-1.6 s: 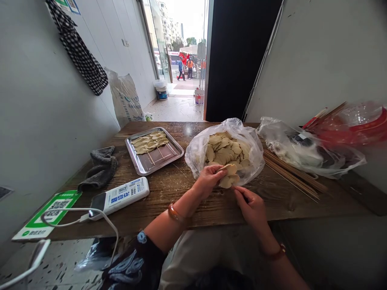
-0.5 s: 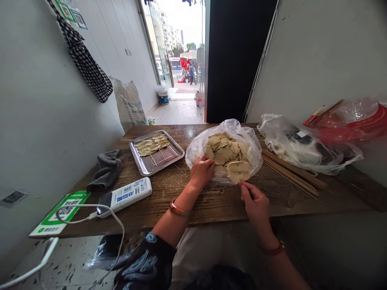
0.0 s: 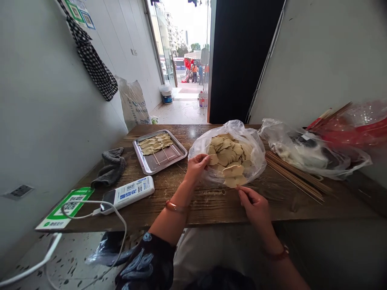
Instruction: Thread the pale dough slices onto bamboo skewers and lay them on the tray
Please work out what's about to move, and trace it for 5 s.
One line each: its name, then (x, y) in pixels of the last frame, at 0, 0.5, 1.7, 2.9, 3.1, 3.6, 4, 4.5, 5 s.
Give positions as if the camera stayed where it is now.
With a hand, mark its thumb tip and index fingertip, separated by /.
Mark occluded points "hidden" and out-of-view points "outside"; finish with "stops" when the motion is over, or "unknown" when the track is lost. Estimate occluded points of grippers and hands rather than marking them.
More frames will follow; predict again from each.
bamboo skewer with dough slices: (233, 176) (225, 181) (225, 181) (225, 181) (225, 181) (225, 181) (226, 180) stops
pale dough slice: (233, 171) (224, 176) (224, 176) (224, 176) (224, 176) (224, 175) (224, 175) (228, 174) (228, 174)
pale dough slice: (212, 160) (210, 156) (211, 159) (213, 157) (215, 158) (216, 159) (217, 159) (225, 165) (225, 165)
left hand: (212, 158)/(211, 159) (208, 156)/(206, 155) (210, 158)/(208, 157) (211, 158)/(208, 157) (213, 159)/(209, 157) (214, 159)/(211, 159) (214, 160)/(212, 159) (223, 164)/(221, 164) (221, 162)/(225, 165)
right hand: (240, 191)/(235, 189) (233, 195)/(229, 194) (234, 195)/(229, 192) (233, 196)/(229, 192) (233, 195)/(229, 192) (234, 195)/(229, 192) (234, 194)/(229, 192) stops

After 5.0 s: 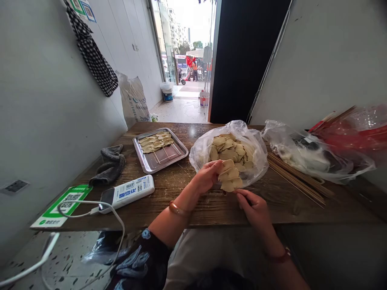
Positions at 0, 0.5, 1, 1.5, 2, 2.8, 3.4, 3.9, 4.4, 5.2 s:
bamboo skewer with dough slices: (230, 180) (227, 177) (229, 179) (232, 181) (247, 173) (243, 174) (242, 174) (241, 174) (227, 182) (224, 183)
pale dough slice: (230, 175) (227, 172) (230, 173) (233, 175) (247, 172) (244, 172) (242, 172) (241, 173) (227, 180) (225, 182)
pale dough slice: (227, 166) (221, 163) (225, 165) (227, 167) (245, 163) (242, 163) (241, 164) (239, 164) (223, 173) (220, 174)
pale dough slice: hidden hidden hidden hidden hidden hidden (222, 164) (215, 161) (210, 155) (211, 156)
left hand: (223, 163)/(227, 165) (224, 165)/(227, 163) (228, 168)/(228, 169) (230, 168)/(231, 167) (217, 165)/(220, 162) (221, 168)/(223, 169) (223, 169)/(223, 170) (214, 160)/(213, 161) (208, 156)/(207, 153) (208, 156)/(207, 154)
right hand: (238, 194)/(232, 192) (236, 193)/(231, 192) (236, 193)/(231, 193) (239, 193)/(235, 193) (250, 190)/(245, 190) (248, 190)/(243, 188) (247, 190)/(242, 188) (246, 192)/(241, 190) (237, 198)/(232, 197) (234, 198)/(230, 198)

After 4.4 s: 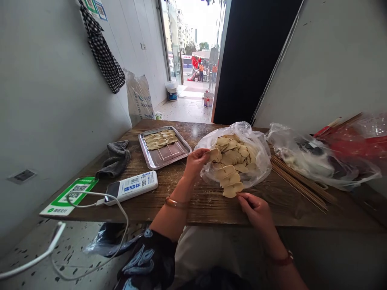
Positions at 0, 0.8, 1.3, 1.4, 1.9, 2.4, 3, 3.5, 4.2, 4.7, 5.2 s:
bamboo skewer with dough slices: (230, 181) (227, 182) (228, 181) (228, 181) (228, 181) (229, 181) (229, 180) (234, 178) (233, 179) (231, 177) (226, 173)
pale dough slice: (215, 154) (216, 155) (216, 157) (217, 156) (215, 157) (217, 159) (220, 159) (224, 162) (225, 161) (226, 161) (220, 158)
left hand: (212, 155)/(211, 152) (213, 155)/(211, 153) (217, 158)/(215, 156) (216, 158)/(215, 156) (213, 155)/(211, 154) (216, 157)/(215, 157) (217, 159)/(215, 159) (221, 157)/(222, 160) (226, 163)/(224, 160) (225, 161)/(232, 161) (221, 157)/(226, 155)

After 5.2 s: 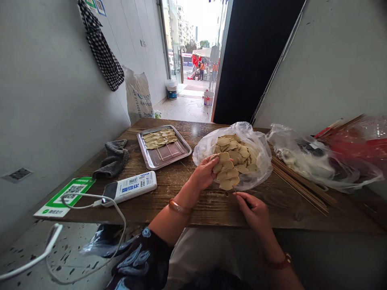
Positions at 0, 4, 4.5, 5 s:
left hand: (221, 158)/(227, 156) (230, 163)/(230, 162) (226, 160)/(227, 160) (226, 161)/(226, 160)
right hand: (238, 197)/(233, 195) (337, 243)/(316, 224) (279, 177)/(278, 176) (277, 176)/(278, 179)

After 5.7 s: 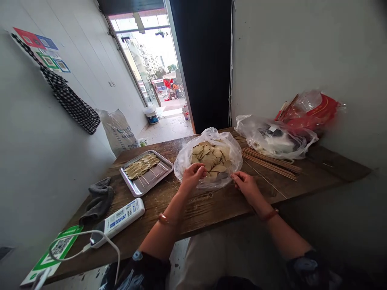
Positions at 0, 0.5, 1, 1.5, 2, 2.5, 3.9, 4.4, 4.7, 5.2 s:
bamboo skewer: (232, 176) (233, 176) (232, 176) (233, 177) (233, 179) (235, 182) (213, 188) stops
pale dough slice: hidden hidden hidden hidden hidden (206, 175) (200, 169) (203, 171) stops
left hand: (206, 167)/(206, 167) (221, 171)/(220, 167) (218, 171)/(221, 168) (210, 161)/(211, 162) (203, 174)/(205, 174) (203, 179)/(205, 176) (199, 170)/(200, 170) (201, 170)/(202, 168) stops
right hand: (231, 175)/(229, 178) (232, 175)/(230, 178) (232, 175)/(230, 178) (232, 176)/(230, 179) (231, 177)/(230, 179) (231, 178)/(231, 180) (217, 194)/(212, 191) stops

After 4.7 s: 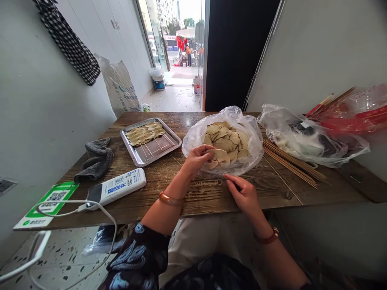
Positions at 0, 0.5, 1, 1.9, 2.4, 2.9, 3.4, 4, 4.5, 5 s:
bamboo skewer: (225, 175) (225, 174) (225, 174) (226, 173) (227, 173) (233, 172) (232, 173) (239, 173) (238, 173) (234, 173)
pale dough slice: (218, 155) (219, 154) (216, 156) (221, 159) (222, 158) (230, 164) (229, 165) (236, 167) (234, 168) (230, 169)
left hand: (216, 154)/(216, 151) (220, 155)/(216, 154) (218, 155)/(216, 154) (221, 158)/(219, 157) (221, 160)/(218, 159) (232, 166)/(231, 167) (232, 166)/(225, 174) (214, 159)/(215, 160) (213, 165)/(212, 164) (211, 161)/(212, 161)
right hand: (228, 181)/(223, 177) (228, 180)/(223, 176) (229, 182)/(223, 177) (229, 182)/(225, 176) (230, 181)/(226, 179) (235, 179)/(231, 178) (234, 181)/(230, 178) (240, 179)/(238, 174) (239, 179)/(236, 175) (236, 180)/(233, 177)

